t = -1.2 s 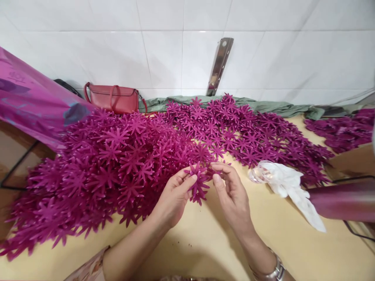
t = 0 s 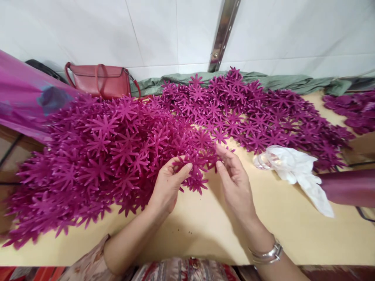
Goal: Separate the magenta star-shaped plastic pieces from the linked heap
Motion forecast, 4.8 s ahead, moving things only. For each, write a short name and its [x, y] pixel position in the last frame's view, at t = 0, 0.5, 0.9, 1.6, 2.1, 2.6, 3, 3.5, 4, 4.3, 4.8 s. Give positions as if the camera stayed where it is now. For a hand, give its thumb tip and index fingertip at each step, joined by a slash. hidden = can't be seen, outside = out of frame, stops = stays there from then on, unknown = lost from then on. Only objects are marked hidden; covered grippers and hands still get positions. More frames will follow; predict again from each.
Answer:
magenta star-shaped plastic piece: [193, 165] [200, 169] [201, 165] [203, 165] [223, 158] [224, 156] [222, 157] [203, 158] [175, 138] [176, 141] [194, 153]
left hand: [195, 162]/[188, 160] [201, 166]/[195, 163] [200, 165]/[195, 156] [202, 163]/[199, 162] [193, 158]/[188, 151] [188, 151]/[184, 143] [180, 148]/[174, 130] [191, 156]/[195, 157] [162, 140]/[163, 149] [174, 148]/[165, 152] [193, 160]/[188, 150]
right hand: [219, 160]/[218, 148] [204, 167]/[204, 171] [206, 166]/[202, 172] [207, 164]/[208, 164] [225, 156]/[226, 154] [216, 159]/[216, 155] [216, 161]/[216, 165] [198, 160]/[204, 164] [215, 142]/[214, 140] [210, 140]/[202, 132] [194, 151]/[196, 156]

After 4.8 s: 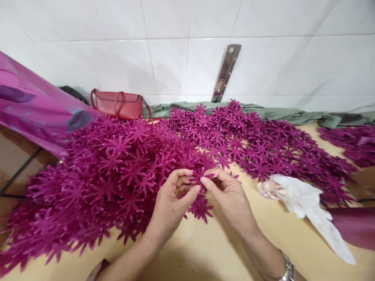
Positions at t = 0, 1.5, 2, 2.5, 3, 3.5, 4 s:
magenta star-shaped plastic piece: [200, 178] [186, 187] [198, 182] [209, 179] [204, 203] [198, 192] [202, 190]
left hand: [200, 185]/[195, 174] [192, 182]/[190, 182] [193, 180]/[194, 176] [179, 175]/[178, 161] [206, 196]/[203, 196] [200, 188]/[195, 198] [200, 189]/[196, 192]
right hand: [201, 176]/[202, 182] [235, 167]/[237, 157] [222, 172]/[223, 167] [216, 181]/[222, 172] [239, 183]/[237, 178] [210, 183]/[203, 173] [212, 178]/[204, 166]

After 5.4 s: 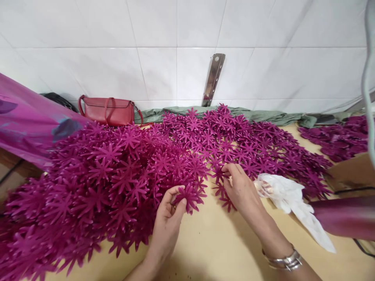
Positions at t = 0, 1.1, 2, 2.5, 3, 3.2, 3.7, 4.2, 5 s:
magenta star-shaped plastic piece: [226, 197] hidden [240, 200] stops
magenta star-shaped plastic piece: hidden hidden [197, 192] [212, 210] [203, 198] [203, 199] [206, 194] [204, 207] [201, 206]
left hand: [185, 196]/[183, 188] [148, 168]/[130, 145] [202, 189]/[198, 197] [214, 209]/[214, 208] [195, 195]/[203, 191] [190, 191]/[203, 190] [191, 192]/[206, 196] [205, 205]/[209, 204] [201, 204]/[204, 200]
right hand: [228, 178]/[221, 173] [202, 180]/[198, 170] [196, 186]/[198, 185] [253, 186]/[252, 181] [262, 185]/[257, 184] [228, 210]/[221, 193] [201, 231]/[193, 208] [213, 191]/[205, 177] [232, 173]/[236, 156]

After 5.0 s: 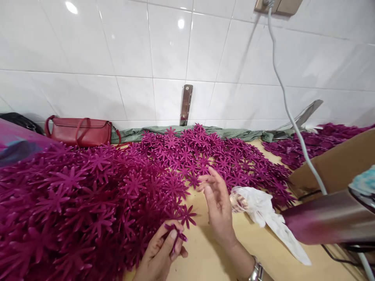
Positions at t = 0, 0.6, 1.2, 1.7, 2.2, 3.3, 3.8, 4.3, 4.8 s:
magenta star-shaped plastic piece: [176, 233] [175, 232] [174, 234] [170, 233] [164, 228] [170, 225] [168, 228] [169, 228] [165, 224]
left hand: [174, 230]/[180, 225] [171, 229]/[178, 222] [173, 229]/[175, 236] [171, 227]/[176, 231] [164, 225]/[166, 203] [167, 225]/[173, 226] [172, 228]/[174, 226] [168, 224]/[173, 231] [162, 218]/[162, 219]
right hand: [204, 189]/[206, 171] [167, 235]/[162, 224] [171, 231]/[167, 226] [172, 222]/[171, 226] [183, 198]/[183, 188] [172, 218]/[173, 222] [169, 221]/[175, 226] [167, 218]/[175, 234] [181, 209]/[188, 206]

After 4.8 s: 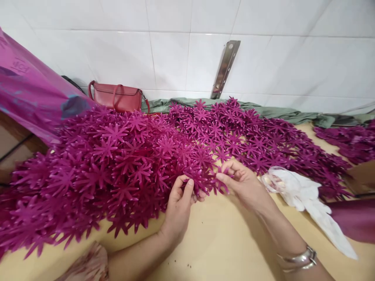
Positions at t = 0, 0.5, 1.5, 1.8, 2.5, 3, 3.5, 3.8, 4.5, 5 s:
magenta star-shaped plastic piece: [198, 183] [203, 187] [203, 197] [201, 190] [200, 218] stops
magenta star-shaped plastic piece: hidden hidden hidden hidden [218, 166] [205, 182] [202, 182] [197, 182] [215, 216] [180, 184]
left hand: [195, 178]/[193, 180] [210, 192]/[211, 188] [208, 188]/[201, 194] [202, 185]/[199, 193] [196, 179]/[196, 180] [205, 186]/[202, 182] [195, 182]/[198, 184] [192, 180]/[191, 183] [202, 198]/[206, 207] [167, 175]/[170, 179]
right hand: [215, 174]/[221, 174] [201, 171]/[196, 166] [183, 157]/[177, 143] [198, 188]/[200, 183] [214, 166]/[214, 161] [203, 180]/[202, 179] [202, 182]/[209, 192] [230, 160]/[221, 171] [205, 178]/[205, 175] [201, 169]/[197, 170]

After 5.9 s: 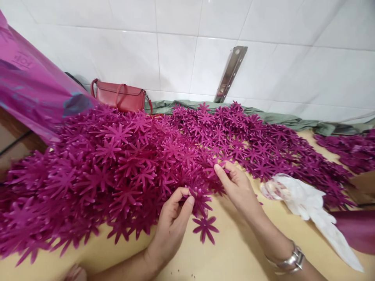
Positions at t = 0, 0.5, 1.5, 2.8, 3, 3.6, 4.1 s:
magenta star-shaped plastic piece: [198, 200] [200, 199] [198, 193] [198, 194] [197, 196] [198, 188] [200, 192]
left hand: [194, 196]/[196, 203] [194, 196]/[196, 200] [201, 196]/[195, 192] [197, 191]/[193, 197] [197, 192]/[194, 198] [189, 187]/[191, 191] [194, 190]/[195, 191]
right hand: [215, 165]/[218, 176] [180, 142]/[176, 125] [200, 189]/[201, 194] [200, 193]/[198, 172] [199, 195]/[196, 186] [225, 172]/[225, 170] [203, 191]/[208, 189]

